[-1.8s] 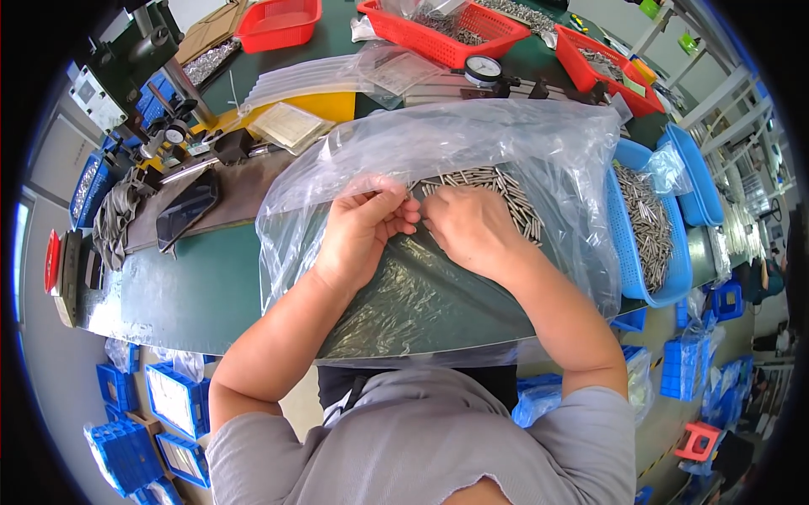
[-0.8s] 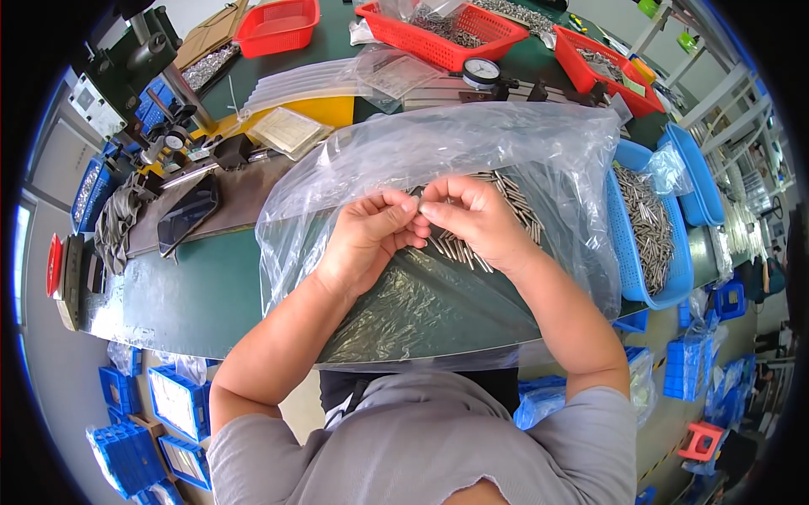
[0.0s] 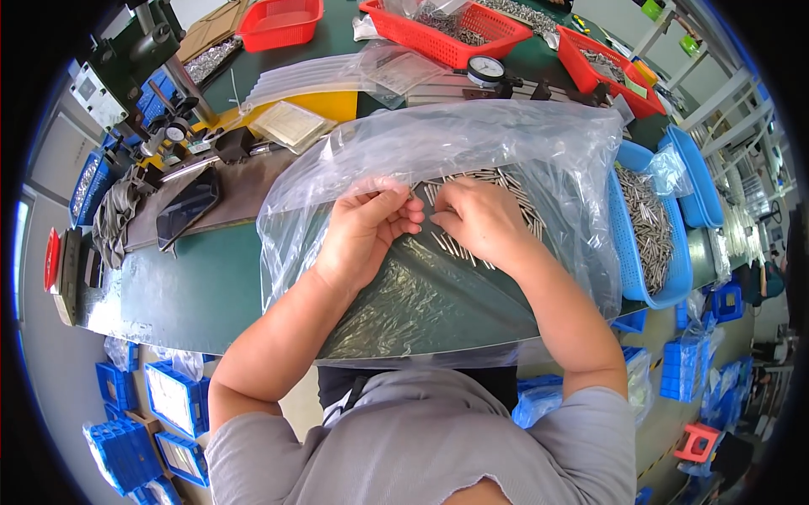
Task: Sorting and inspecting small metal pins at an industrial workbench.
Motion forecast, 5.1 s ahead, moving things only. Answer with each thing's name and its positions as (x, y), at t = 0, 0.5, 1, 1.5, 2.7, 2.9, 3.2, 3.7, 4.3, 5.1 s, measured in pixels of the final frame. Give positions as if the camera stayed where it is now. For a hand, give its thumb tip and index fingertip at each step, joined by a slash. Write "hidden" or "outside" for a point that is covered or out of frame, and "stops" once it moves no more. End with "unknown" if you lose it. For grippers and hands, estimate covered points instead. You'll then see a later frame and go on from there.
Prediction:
small metal pin: hidden (437, 196) (424, 207) hidden hidden hidden hidden hidden hidden hidden
small metal pin: hidden hidden hidden hidden (434, 213) (428, 214) (426, 209) (523, 182) hidden hidden
left hand: (398, 187)/(406, 191) (411, 195)/(418, 200) (414, 200)/(422, 205) (405, 192)/(411, 194) (421, 203)/(425, 210) (420, 206)/(425, 212) (416, 203)/(421, 208) (398, 199)/(404, 201) (396, 186)/(405, 188) (399, 189)/(407, 189)
right hand: (441, 218)/(448, 209) (454, 182)/(445, 180) (432, 207)/(426, 206) (470, 176)/(464, 173) (444, 213)/(449, 211) (436, 213)/(442, 215) (432, 204)/(436, 212) (545, 186)/(557, 181) (576, 203)/(572, 191) (450, 220)/(453, 213)

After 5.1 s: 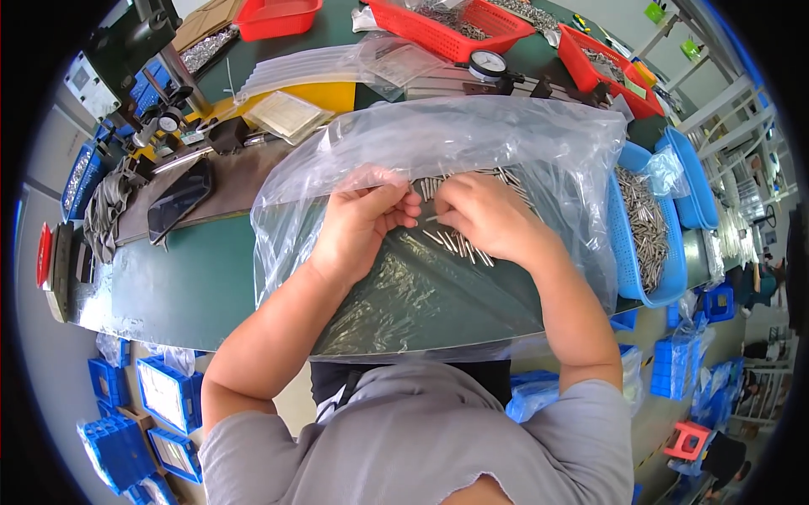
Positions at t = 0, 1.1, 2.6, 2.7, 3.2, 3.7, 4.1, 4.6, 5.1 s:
small metal pin: hidden hidden hidden hidden hidden (433, 237) (429, 232) (432, 205) (424, 209)
left hand: (397, 182)/(406, 183) (415, 196)/(424, 203) (410, 191)/(415, 198) (410, 192)/(416, 199) (413, 197)/(422, 203) (396, 184)/(406, 186) (399, 185)/(408, 186) (412, 196)/(419, 202) (417, 199)/(425, 207)
right hand: (448, 215)/(451, 207) (439, 196)/(437, 205) (444, 199)/(449, 198) (444, 197)/(449, 197) (429, 202)/(431, 207) (451, 210)/(450, 208) (444, 235)/(448, 225) (449, 198)/(452, 197) (430, 202)/(435, 209)

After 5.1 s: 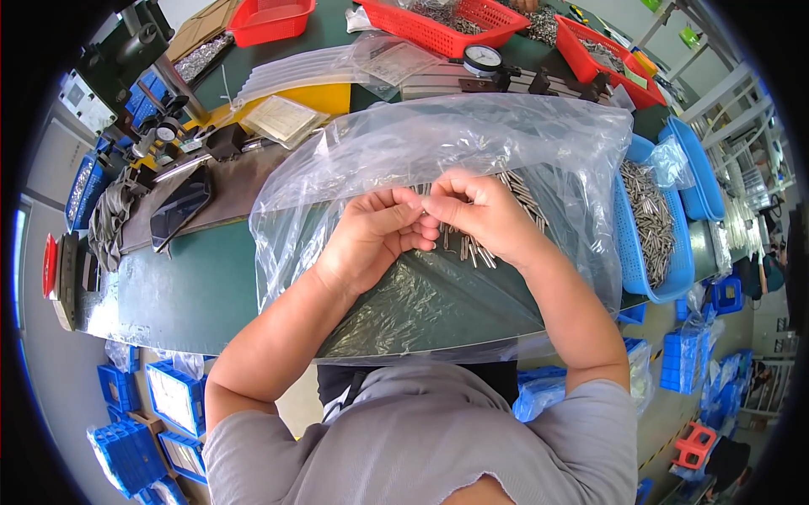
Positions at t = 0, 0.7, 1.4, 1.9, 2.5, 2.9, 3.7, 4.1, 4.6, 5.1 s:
small metal pin: hidden (427, 217) (441, 185) (430, 194) (421, 201) hidden hidden hidden hidden hidden
small metal pin: hidden hidden hidden hidden hidden hidden hidden (435, 197) (420, 201) (497, 191)
left hand: (415, 199)/(424, 207) (393, 184)/(402, 187) (405, 191)/(415, 195) (408, 192)/(418, 196) (410, 193)/(420, 198) (400, 186)/(412, 191) (399, 187)/(406, 187) (409, 194)/(419, 198) (405, 193)/(415, 198) (403, 196)/(404, 200)
right hand: (428, 201)/(434, 208) (439, 219)/(437, 209) (459, 178)/(448, 170) (444, 190)/(437, 184) (428, 201)/(425, 204) (496, 150)/(478, 150) (440, 236)/(442, 225) (452, 188)/(446, 185) (435, 200)/(427, 192) (499, 197)/(515, 187)

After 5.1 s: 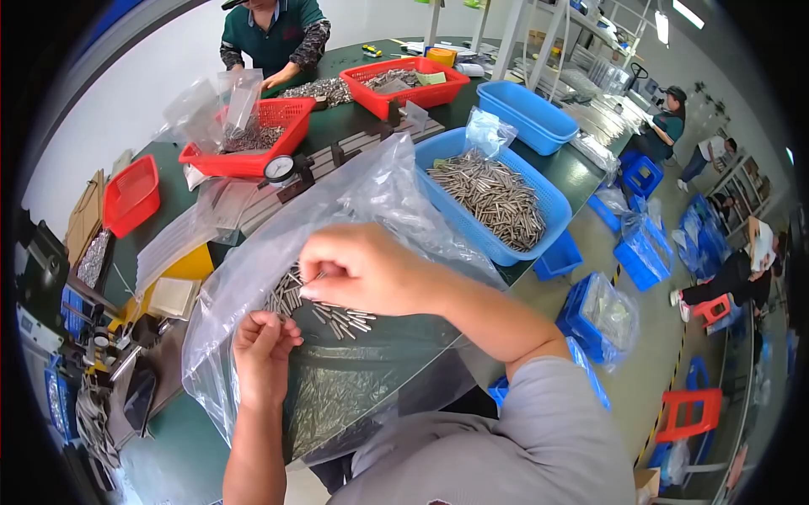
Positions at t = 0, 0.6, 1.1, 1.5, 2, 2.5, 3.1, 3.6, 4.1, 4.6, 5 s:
small metal pin: (312, 283) (491, 161) hidden hidden hidden hidden hidden hidden hidden hidden hidden
small metal pin: hidden hidden hidden hidden hidden (312, 321) (298, 315) (293, 324) hidden hidden hidden
small metal pin: hidden hidden hidden hidden hidden hidden hidden hidden hidden (316, 317) (305, 300)
left hand: (272, 317)/(275, 319) (271, 312)/(279, 314) (266, 308)/(274, 308) (268, 307)/(273, 306) (271, 310)/(276, 308) (270, 311)/(275, 310) (282, 314)/(291, 316) (283, 315)/(292, 316) (272, 311)/(279, 311) unknown
right hand: (316, 286)/(323, 271) (494, 166)/(485, 156) (343, 316)/(331, 310) (322, 317)/(318, 312) (329, 309)/(319, 302) (323, 311)/(322, 304) (305, 305)/(308, 297) (296, 315)/(302, 317) (329, 298)/(328, 292) (329, 309)/(326, 305) (318, 294)/(317, 288)

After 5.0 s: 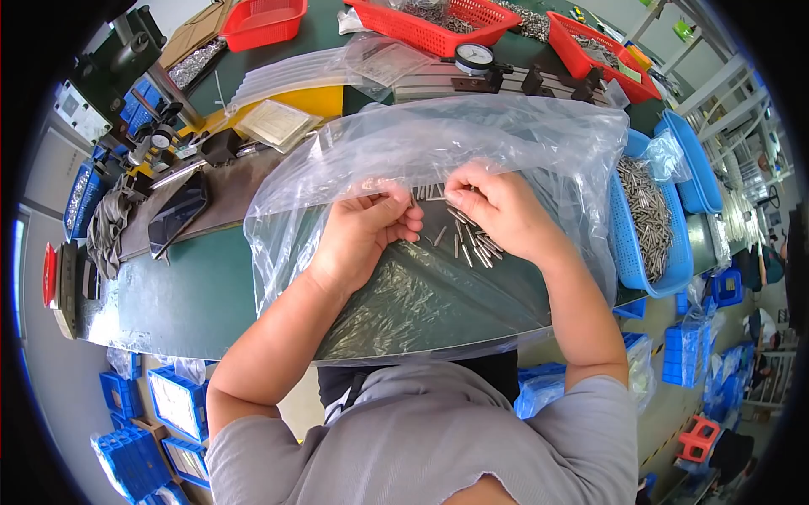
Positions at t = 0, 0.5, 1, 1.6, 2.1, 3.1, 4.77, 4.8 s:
small metal pin: (436, 198) (428, 205) (422, 211) hidden hidden hidden hidden hidden
left hand: (401, 192)/(409, 196) (409, 198)/(416, 204) (412, 201)/(420, 210) (385, 183)/(390, 183) (387, 184)/(390, 182) (408, 197)/(418, 203) stops
right hand: (456, 200)/(456, 194) (448, 201)/(452, 196) (433, 208)/(438, 207) (463, 163)/(451, 164) (417, 228)/(426, 214) (431, 200)/(429, 200) (450, 194)/(452, 187) (452, 188)/(452, 183)

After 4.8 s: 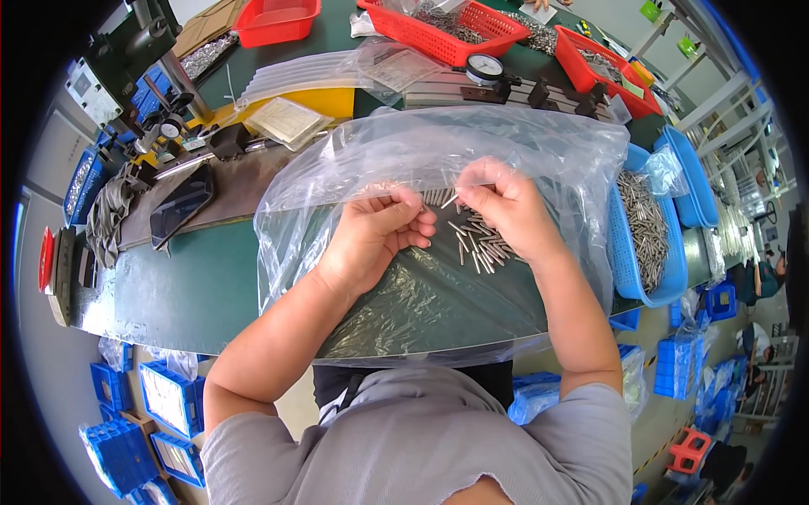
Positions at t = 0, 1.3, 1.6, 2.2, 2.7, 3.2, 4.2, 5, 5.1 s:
small metal pin: hidden (456, 227) (456, 227) (437, 214) (433, 216) (429, 218) hidden hidden hidden
right hand: (457, 194)/(457, 190) (492, 163)/(482, 160) (468, 221)/(463, 214) (459, 216)/(458, 209) (444, 217)/(448, 216) (437, 215)/(439, 218) (458, 234)/(462, 225) (438, 214)/(437, 212) (440, 210)/(437, 208)

